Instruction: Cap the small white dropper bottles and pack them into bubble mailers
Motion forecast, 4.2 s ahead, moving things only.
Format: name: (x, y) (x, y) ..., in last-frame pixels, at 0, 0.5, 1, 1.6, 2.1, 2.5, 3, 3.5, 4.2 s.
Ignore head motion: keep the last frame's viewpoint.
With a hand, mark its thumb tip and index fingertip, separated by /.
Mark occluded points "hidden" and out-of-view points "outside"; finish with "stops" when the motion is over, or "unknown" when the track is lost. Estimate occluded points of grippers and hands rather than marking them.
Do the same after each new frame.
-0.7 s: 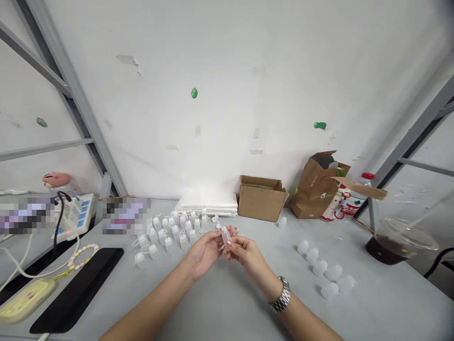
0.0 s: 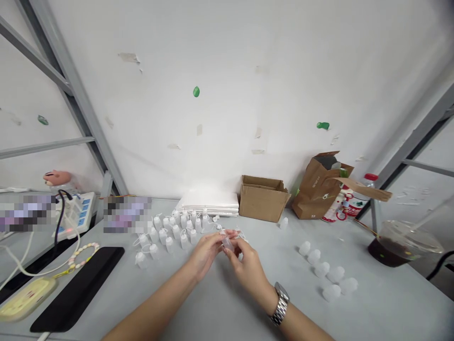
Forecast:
left hand: (227, 235)/(235, 232) (224, 234)/(234, 223) (224, 234)/(234, 225) (224, 230)/(232, 224) (225, 236)/(235, 228) (227, 245)/(236, 229) (230, 235)/(233, 227) (225, 235)/(234, 226) (223, 237)/(231, 234)
right hand: (226, 248)/(224, 250) (227, 243)/(223, 244) (228, 245)/(228, 244) (230, 247)/(226, 239) (227, 247)/(224, 248) (229, 249)/(225, 251) (226, 247)/(222, 240) (226, 245)/(223, 246) (223, 245)/(222, 252)

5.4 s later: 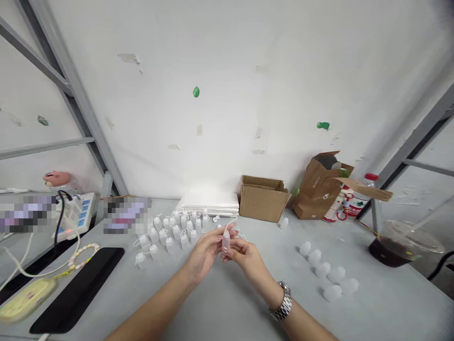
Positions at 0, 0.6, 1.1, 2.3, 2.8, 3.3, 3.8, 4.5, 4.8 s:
left hand: (223, 237)/(233, 225) (227, 234)/(234, 225) (222, 235)/(234, 226) (227, 232)/(228, 227) (225, 231)/(233, 223) (224, 233)/(233, 224) (223, 233)/(233, 223) (221, 226)/(232, 224) (223, 226)/(230, 229)
right hand: (224, 249)/(220, 246) (227, 248)/(223, 253) (229, 247)/(222, 257) (230, 241)/(226, 237) (230, 243)/(231, 240) (230, 241)/(232, 243) (233, 242)/(232, 246) (236, 240)/(229, 244) (233, 243)/(226, 249)

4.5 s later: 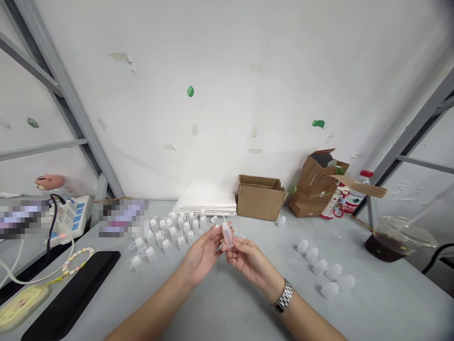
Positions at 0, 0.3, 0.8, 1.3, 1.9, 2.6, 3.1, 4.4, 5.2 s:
small translucent dropper bottle: (228, 238) (225, 241) (226, 243) (224, 242) (224, 241) (225, 242) (226, 241) (222, 238) (233, 246)
white tethered dropper cap: (225, 226) (221, 229) (222, 232) (224, 231) (223, 232) (224, 231) (224, 230) (244, 233) (236, 238)
left hand: (217, 226)/(229, 225) (220, 227)/(227, 229) (223, 231)/(228, 231) (222, 236)/(230, 225) (222, 233)/(231, 226) (221, 235)/(230, 225) (225, 234)/(231, 224) (229, 237)/(228, 230) (239, 250)/(239, 245)
right hand: (232, 240)/(226, 244) (229, 243)/(222, 250) (229, 242)/(222, 250) (225, 245)/(219, 248) (223, 245)/(219, 247) (227, 245)/(223, 255) (227, 243)/(222, 253) (243, 233)/(243, 232) (235, 239)/(236, 239)

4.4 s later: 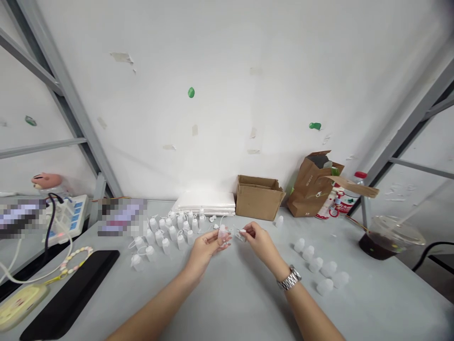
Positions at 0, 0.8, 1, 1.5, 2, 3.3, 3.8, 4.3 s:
small translucent dropper bottle: (222, 237) (232, 245) stops
white tethered dropper cap: (243, 232) (236, 236) (238, 237) (237, 241) stops
left hand: (228, 235)/(227, 229) (238, 248)/(238, 244) (238, 249)/(240, 244) (229, 249)/(236, 239) (228, 248)/(236, 240) (233, 248)/(236, 241) stops
right hand: (242, 232)/(241, 231) (235, 237)/(235, 237) (238, 238)/(238, 240) (238, 241)/(237, 245) (236, 243)/(234, 242) (246, 227)/(246, 234) (243, 229)/(247, 242) (243, 230)/(247, 241)

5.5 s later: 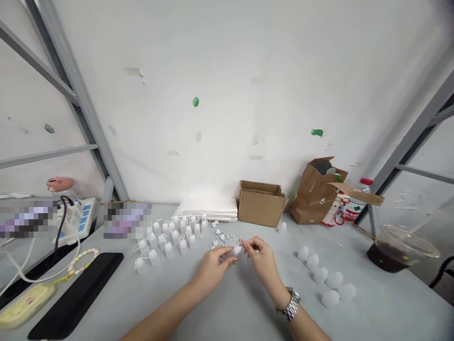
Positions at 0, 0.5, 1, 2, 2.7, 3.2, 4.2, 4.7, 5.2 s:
small translucent dropper bottle: (234, 252) (219, 256) (177, 288) (204, 241) (201, 249) stops
white tethered dropper cap: (238, 249) (222, 250) (171, 281) (206, 235) (201, 242) stops
small translucent dropper bottle: (330, 298) (330, 298) (330, 298) (330, 298) (330, 298) (330, 298) (330, 298) (271, 257) (238, 237)
left hand: (237, 256)/(239, 252) (199, 302)/(199, 274) (175, 295)/(176, 285) (196, 282)/(204, 277) (199, 276)/(206, 277) (199, 278)/(206, 278) (246, 290)/(251, 275) (223, 265)/(224, 261) (225, 248)/(225, 250)
right hand: (241, 238)/(245, 251) (226, 245)/(226, 252) (169, 279)/(170, 288) (207, 230)/(208, 236) (200, 237)/(200, 242) (199, 236)/(202, 239) (351, 296)/(361, 295) (267, 255)/(271, 267) (231, 235)/(234, 244)

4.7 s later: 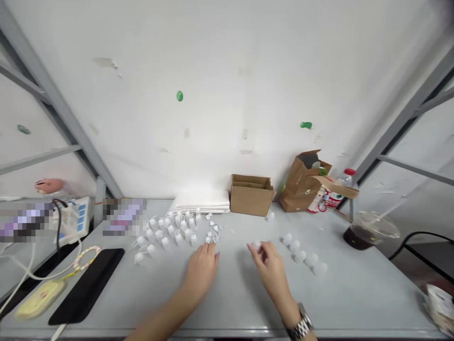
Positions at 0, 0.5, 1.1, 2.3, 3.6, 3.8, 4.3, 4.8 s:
small translucent dropper bottle: (257, 246) (227, 230) (230, 242) (227, 248) stops
white tethered dropper cap: hidden hidden (215, 231) (223, 237) (225, 237) (226, 236) (223, 240) (223, 235)
left hand: (215, 254)/(216, 250) (217, 239)/(218, 240) (217, 227)/(217, 240) (225, 235)/(227, 236) (221, 239)/(232, 236) (222, 239)/(232, 236) (226, 238)/(234, 238) (224, 235)/(229, 236)
right hand: (252, 246)/(256, 255) (221, 229)/(225, 237) (229, 246)/(229, 243) (224, 250)/(224, 245) (225, 249)/(224, 253) (225, 248)/(223, 254) (224, 252)/(223, 253) (224, 249)/(223, 248)

